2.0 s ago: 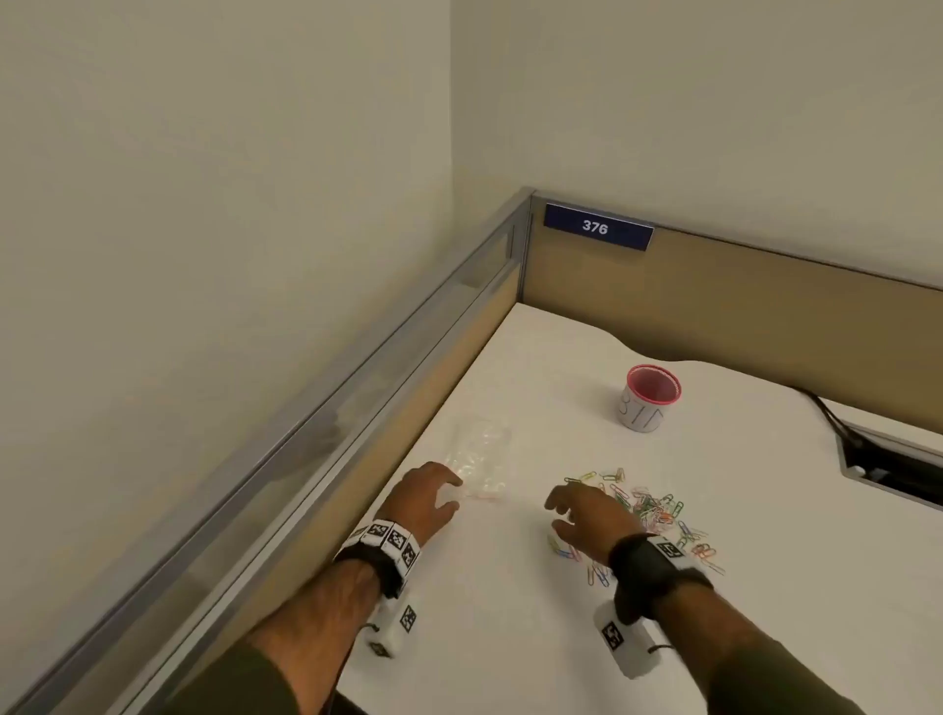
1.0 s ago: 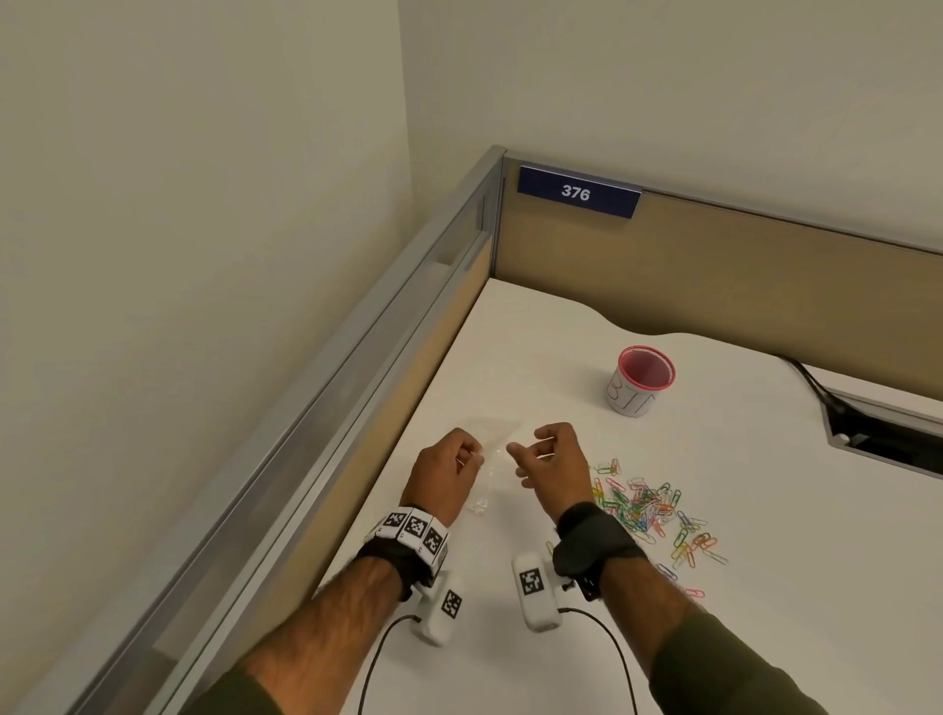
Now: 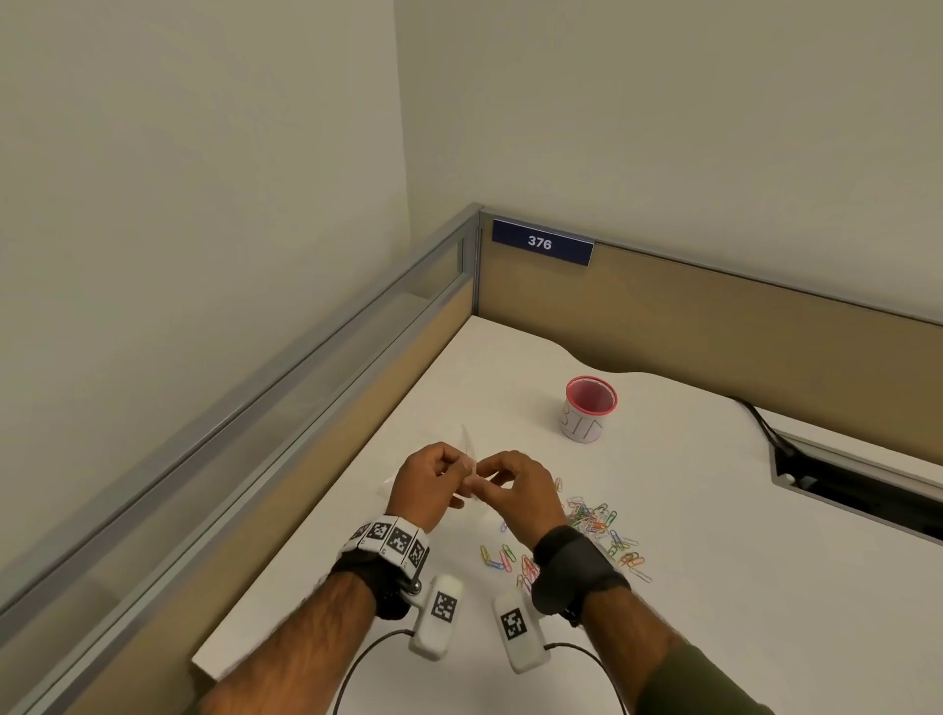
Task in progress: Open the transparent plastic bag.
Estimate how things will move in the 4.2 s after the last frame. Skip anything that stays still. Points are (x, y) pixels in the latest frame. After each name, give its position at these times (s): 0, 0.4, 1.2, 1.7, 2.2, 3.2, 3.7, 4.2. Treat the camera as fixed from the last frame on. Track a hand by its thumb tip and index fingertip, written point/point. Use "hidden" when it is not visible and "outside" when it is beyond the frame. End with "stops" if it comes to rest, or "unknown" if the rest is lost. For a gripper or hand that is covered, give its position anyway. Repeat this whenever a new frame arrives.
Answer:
transparent plastic bag: (470, 464) (466, 454) (469, 464) (473, 454) (472, 471) (460, 459) (463, 473) (441, 458)
left hand: (465, 461)/(468, 470) (464, 455)/(465, 467) (465, 469)/(457, 477) (468, 482)/(452, 480) (491, 500)/(481, 443) (484, 495)/(470, 423) (484, 496)/(479, 450) (448, 481)/(441, 437)
right hand: (466, 476)/(475, 473) (460, 473)/(471, 464) (481, 469)/(481, 477) (485, 469)/(481, 455) (483, 460)/(481, 465) (443, 457)/(454, 442) (460, 460)/(462, 463) (573, 491)/(581, 477)

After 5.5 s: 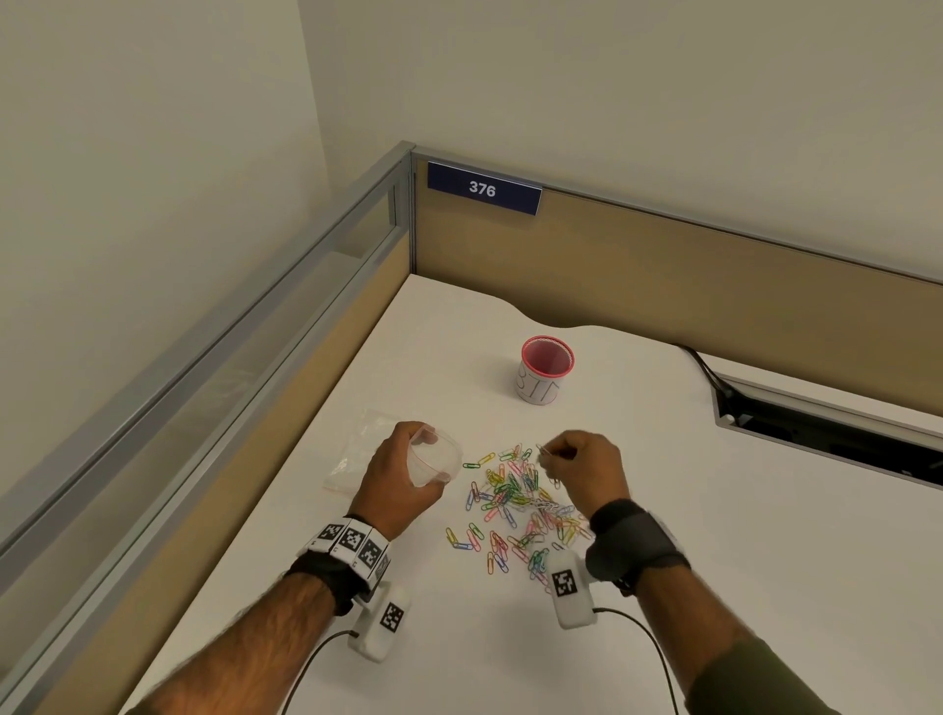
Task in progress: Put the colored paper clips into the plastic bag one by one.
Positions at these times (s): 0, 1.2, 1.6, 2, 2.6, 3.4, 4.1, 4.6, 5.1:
transparent plastic bag: (432, 463) (435, 462) (430, 474) (443, 473) (451, 467) (464, 464) (443, 470) (445, 465) (455, 462)
pile of colored paper clips: (516, 512) (516, 512) (541, 525) (526, 517) (518, 514) (504, 518) (509, 510) stops
left hand: (444, 481)/(428, 435) (447, 483)/(435, 441) (442, 492)/(429, 448) (456, 496)/(443, 449) (462, 488)/(449, 443) (481, 484)/(467, 440) (456, 491)/(442, 445) (456, 487)/(444, 441) (468, 482)/(454, 439)
right hand: (546, 461)/(545, 463) (599, 525)/(589, 513) (549, 597)/(568, 551) (549, 516)/(551, 500) (557, 506)/(554, 513) (488, 429)/(477, 427) (526, 513)/(536, 495) (544, 503)/(538, 502) (548, 446)/(547, 444)

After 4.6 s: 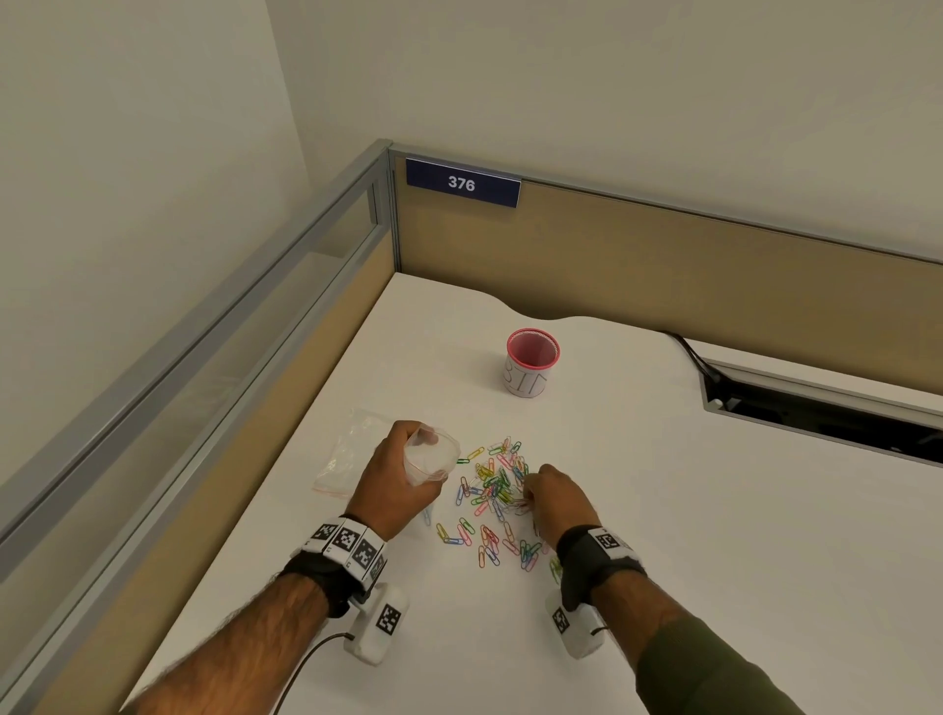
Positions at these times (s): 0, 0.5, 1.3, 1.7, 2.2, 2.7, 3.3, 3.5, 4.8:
transparent plastic bag: (430, 460) (440, 457) (444, 455) (415, 451) (408, 452) (420, 460) (424, 461) (427, 460) (438, 453)
left hand: (443, 481)/(428, 436) (454, 476)/(438, 433) (457, 471)/(443, 431) (428, 470)/(412, 429) (422, 469)/(405, 430) (435, 478)/(418, 437) (439, 479)/(423, 439) (442, 478)/(426, 437) (452, 471)/(434, 429)
right hand: (533, 494)/(528, 493) (533, 437)/(531, 435) (492, 405)/(484, 402) (521, 463)/(507, 429) (545, 522)/(551, 491) (519, 506)/(532, 489) (511, 496)/(508, 496) (528, 484)/(518, 487) (572, 493)/(562, 482)

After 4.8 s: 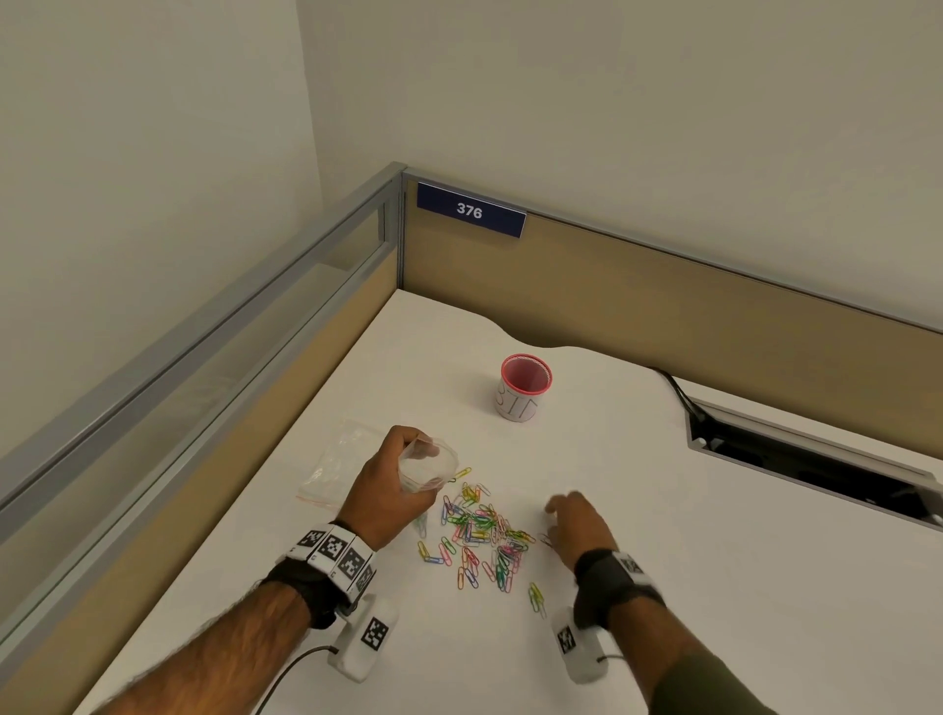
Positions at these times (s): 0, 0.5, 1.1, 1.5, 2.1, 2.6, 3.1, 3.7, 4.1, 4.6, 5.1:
right hand: (555, 520)/(546, 508) (522, 602)/(534, 576) (482, 537)/(481, 507) (512, 515)/(506, 517) (453, 438)/(448, 438) (490, 438)/(481, 436) (509, 536)/(504, 532) (490, 538)/(489, 531) (514, 512)/(509, 513) (458, 434)/(456, 432) (453, 451)/(459, 438)

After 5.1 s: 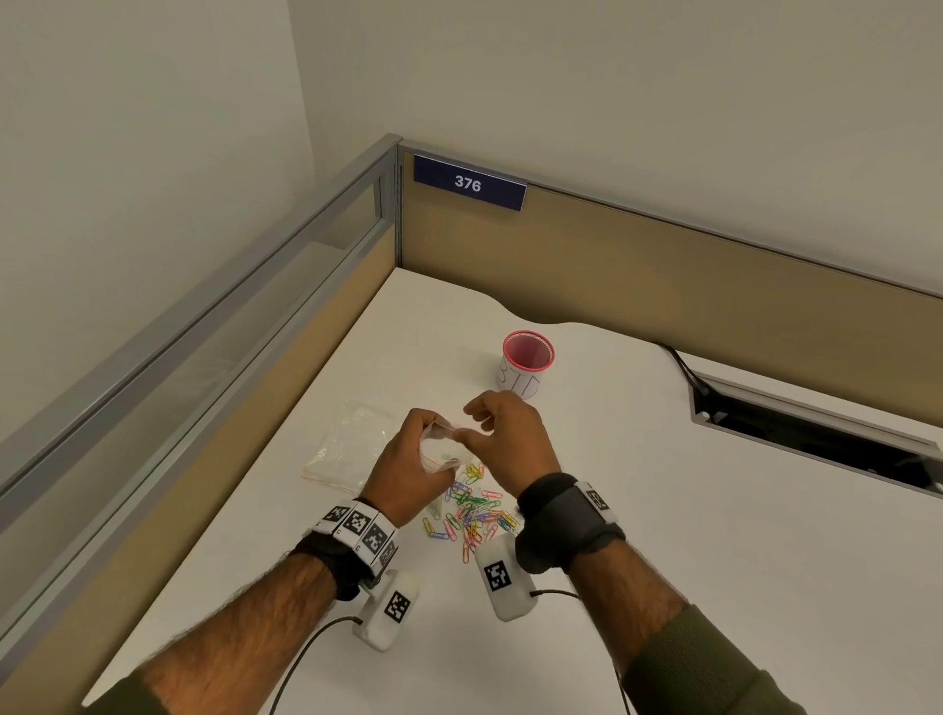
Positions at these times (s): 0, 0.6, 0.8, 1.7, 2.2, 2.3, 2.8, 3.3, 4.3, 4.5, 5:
transparent plastic bag: (443, 451) (433, 444) (439, 444) (398, 436) (402, 435) (403, 436) (419, 444) (427, 441) (435, 444) (441, 442) (415, 441)
left hand: (456, 467)/(445, 427) (474, 478)/(444, 414) (466, 464)/(445, 422) (416, 448)/(399, 423) (420, 448)/(404, 423) (421, 450)/(405, 424) (439, 458)/(422, 430) (442, 456)/(427, 429) (458, 454)/(438, 423) (464, 455)/(445, 427) (432, 456)/(419, 429)
right hand: (455, 428)/(461, 415) (455, 421)/(454, 425) (462, 417)/(461, 426) (488, 480)/(469, 460) (487, 500)/(474, 481) (490, 501)/(483, 475) (474, 502)/(478, 498) (514, 470)/(506, 470) (433, 413)/(431, 408) (459, 398)/(449, 392) (509, 499)/(500, 488)

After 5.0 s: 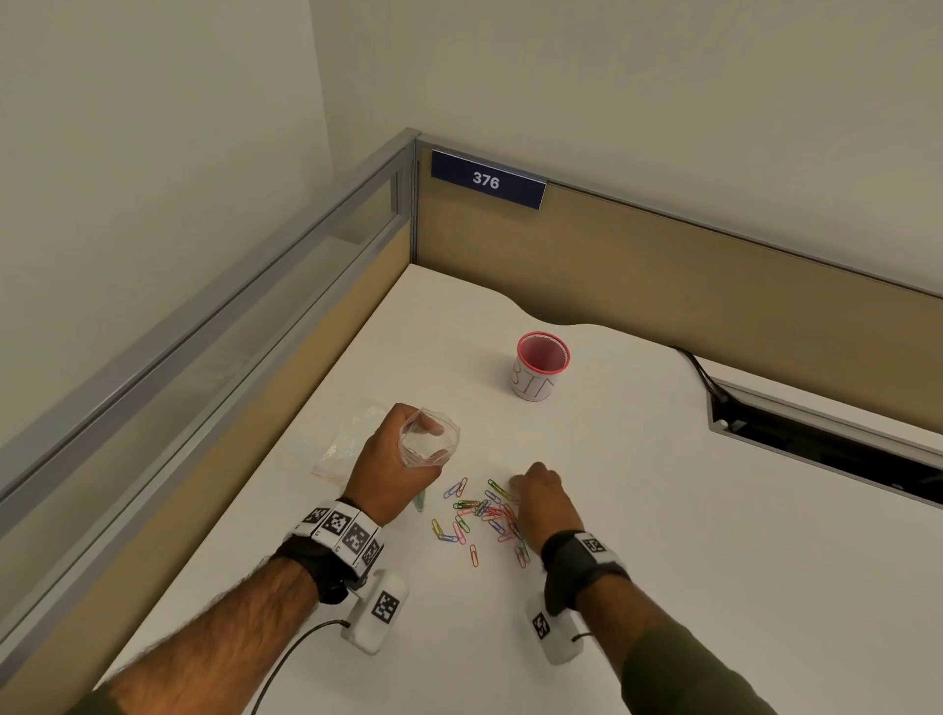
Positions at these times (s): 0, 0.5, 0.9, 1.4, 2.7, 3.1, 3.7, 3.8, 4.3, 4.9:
pile of colored paper clips: (485, 515) (486, 517) (472, 510) (468, 517) (476, 519) (476, 519) (453, 517) (462, 517) (494, 519) (495, 527)
right hand: (519, 504)/(511, 492) (524, 557)/(534, 542) (488, 510)/(509, 488) (491, 502)/(492, 503) (509, 418)/(498, 413) (517, 499)/(512, 492) (441, 525)/(442, 502) (459, 520)/(460, 517) (487, 548)/(497, 500) (515, 495)/(510, 496)

